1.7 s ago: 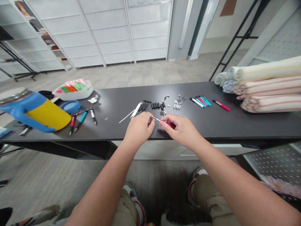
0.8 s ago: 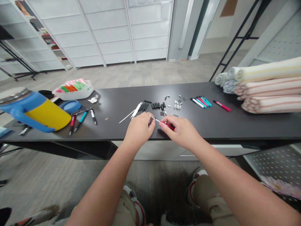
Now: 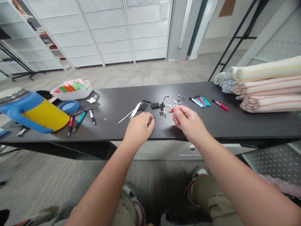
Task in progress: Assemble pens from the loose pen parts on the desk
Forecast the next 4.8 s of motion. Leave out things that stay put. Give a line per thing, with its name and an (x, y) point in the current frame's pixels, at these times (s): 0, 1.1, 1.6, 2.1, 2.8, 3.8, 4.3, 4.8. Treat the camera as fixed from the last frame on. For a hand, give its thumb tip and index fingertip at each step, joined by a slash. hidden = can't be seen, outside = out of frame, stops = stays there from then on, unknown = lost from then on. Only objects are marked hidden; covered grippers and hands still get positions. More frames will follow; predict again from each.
red pen barrel with refill: (174, 110) (188, 112) (186, 114) (187, 107) (185, 112) (185, 109) (187, 112) (184, 111)
right hand: (174, 108)/(170, 113) (190, 99)/(180, 105) (184, 104)/(181, 115) (186, 102)/(184, 109) (185, 104)/(188, 121) (180, 108)/(185, 120) (194, 100)/(187, 120) (177, 110)/(183, 120)

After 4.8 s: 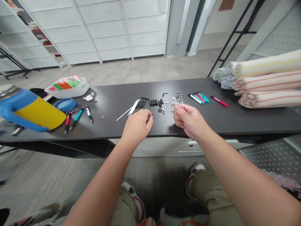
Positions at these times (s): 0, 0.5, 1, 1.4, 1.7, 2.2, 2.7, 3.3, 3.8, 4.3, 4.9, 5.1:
red pen barrel with refill: (182, 107) (182, 111) (169, 123) (173, 116) (175, 110) (176, 110) (173, 115) (170, 120) (186, 103) (185, 103) (186, 103) (190, 103)
right hand: (175, 106)/(181, 116) (186, 98)/(183, 117) (158, 122)/(171, 128) (164, 113)/(173, 124) (170, 109)/(175, 121) (169, 109)/(175, 120) (163, 115)/(174, 124) (160, 118)/(174, 127) (182, 97)/(186, 113) (179, 99)/(184, 114) (177, 100)/(183, 111) (183, 95)/(189, 109)

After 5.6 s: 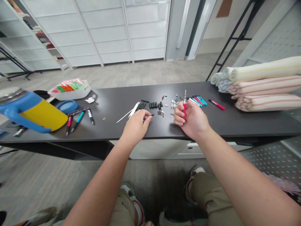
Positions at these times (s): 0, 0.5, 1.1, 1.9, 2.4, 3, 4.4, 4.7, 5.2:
red pen barrel with refill: (184, 110) (170, 110) (167, 122) (165, 122) (163, 123) stops
black pen grip section: (149, 116) (143, 114) (142, 111) (145, 115) (151, 119) stops
left hand: (150, 117)/(150, 118) (150, 115)/(147, 113) (144, 112)/(144, 109) (147, 115)/(147, 113) (153, 121)/(152, 119) stops
right hand: (185, 99)/(183, 110) (167, 109)/(164, 113) (159, 121)/(159, 121) (158, 122)/(158, 122) (157, 125)/(158, 123) (157, 124)/(158, 121) (156, 125)/(157, 123) (157, 122)/(157, 126) (157, 123)/(157, 126)

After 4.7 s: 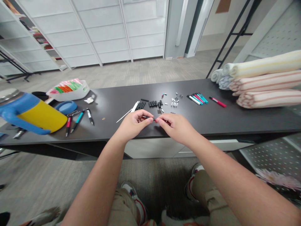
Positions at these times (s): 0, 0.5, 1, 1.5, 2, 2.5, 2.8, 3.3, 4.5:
red pen barrel with refill: (162, 122) (162, 122) (162, 124) (163, 122) (160, 122) (162, 121) (164, 116) (193, 116) (156, 106)
black pen grip section: (150, 119) (150, 119) (149, 120) (149, 118) (150, 119) (149, 119) (151, 117) (186, 126) (144, 113)
left hand: (154, 120)/(152, 119) (154, 120)/(152, 120) (153, 121)/(152, 121) (153, 121)/(152, 119) (152, 121)/(152, 119) (152, 118)/(149, 119) (152, 119)/(150, 117) (155, 125)/(155, 123) (144, 115)/(143, 114)
right hand: (157, 121)/(157, 125) (157, 122)/(158, 125) (156, 124)/(158, 126) (157, 122)/(157, 122) (158, 120)/(159, 126) (157, 121)/(156, 125) (162, 115)/(163, 113) (197, 98)/(201, 108) (173, 95)/(165, 99)

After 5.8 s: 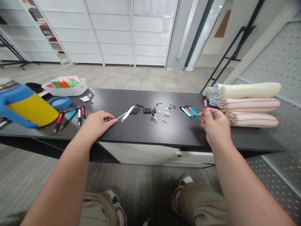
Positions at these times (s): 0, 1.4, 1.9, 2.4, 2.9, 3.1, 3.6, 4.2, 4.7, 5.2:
red pen barrel with black clicker: (205, 104) (153, 126) (143, 126) (131, 122) (133, 125) (132, 125) (132, 125) (133, 126) (141, 122) (138, 125)
white ink refill: (121, 116) (140, 122) (140, 122) (140, 122) (141, 122) (140, 122) (141, 122) (142, 123) (144, 126) (147, 129)
left hand: (117, 120)/(115, 121) (136, 125)/(137, 125) (139, 117)/(141, 125) (128, 112)/(132, 119) (133, 115)/(135, 120) (133, 115)/(135, 121) (132, 115)/(134, 121) (134, 116)/(136, 122) (145, 124)/(142, 129) (145, 128)/(142, 133)
right hand: (206, 108)/(205, 111) (149, 126)/(151, 126) (140, 126)/(138, 123) (161, 117)/(160, 111) (169, 115)/(170, 114) (170, 114)/(170, 114) (157, 119)/(156, 118) (158, 118)/(157, 118) (144, 124)/(142, 123) (145, 125)/(142, 125)

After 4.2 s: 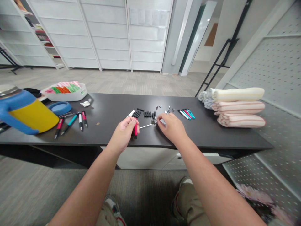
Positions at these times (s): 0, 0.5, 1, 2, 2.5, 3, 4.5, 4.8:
red pen barrel with black clicker: (136, 129) (144, 125) (141, 128) (126, 122) (131, 123) (134, 123) (139, 130) (139, 130)
white ink refill: (145, 126) (147, 129) (149, 131) (141, 130) (140, 131) (152, 117) (148, 125) (148, 125)
left hand: (137, 120)/(138, 126) (147, 127)/(145, 132) (147, 130)/(144, 135) (131, 120)/(131, 122) (135, 123)/(134, 125) (137, 124)/(136, 125) (143, 131)/(142, 132) (143, 130)/(143, 132)
right hand: (159, 121)/(158, 121) (147, 127)/(144, 126) (147, 128)/(144, 128) (148, 127)/(147, 126) (146, 131)/(147, 131) (150, 120)/(148, 120) (147, 122)/(146, 125) (146, 123)/(147, 124)

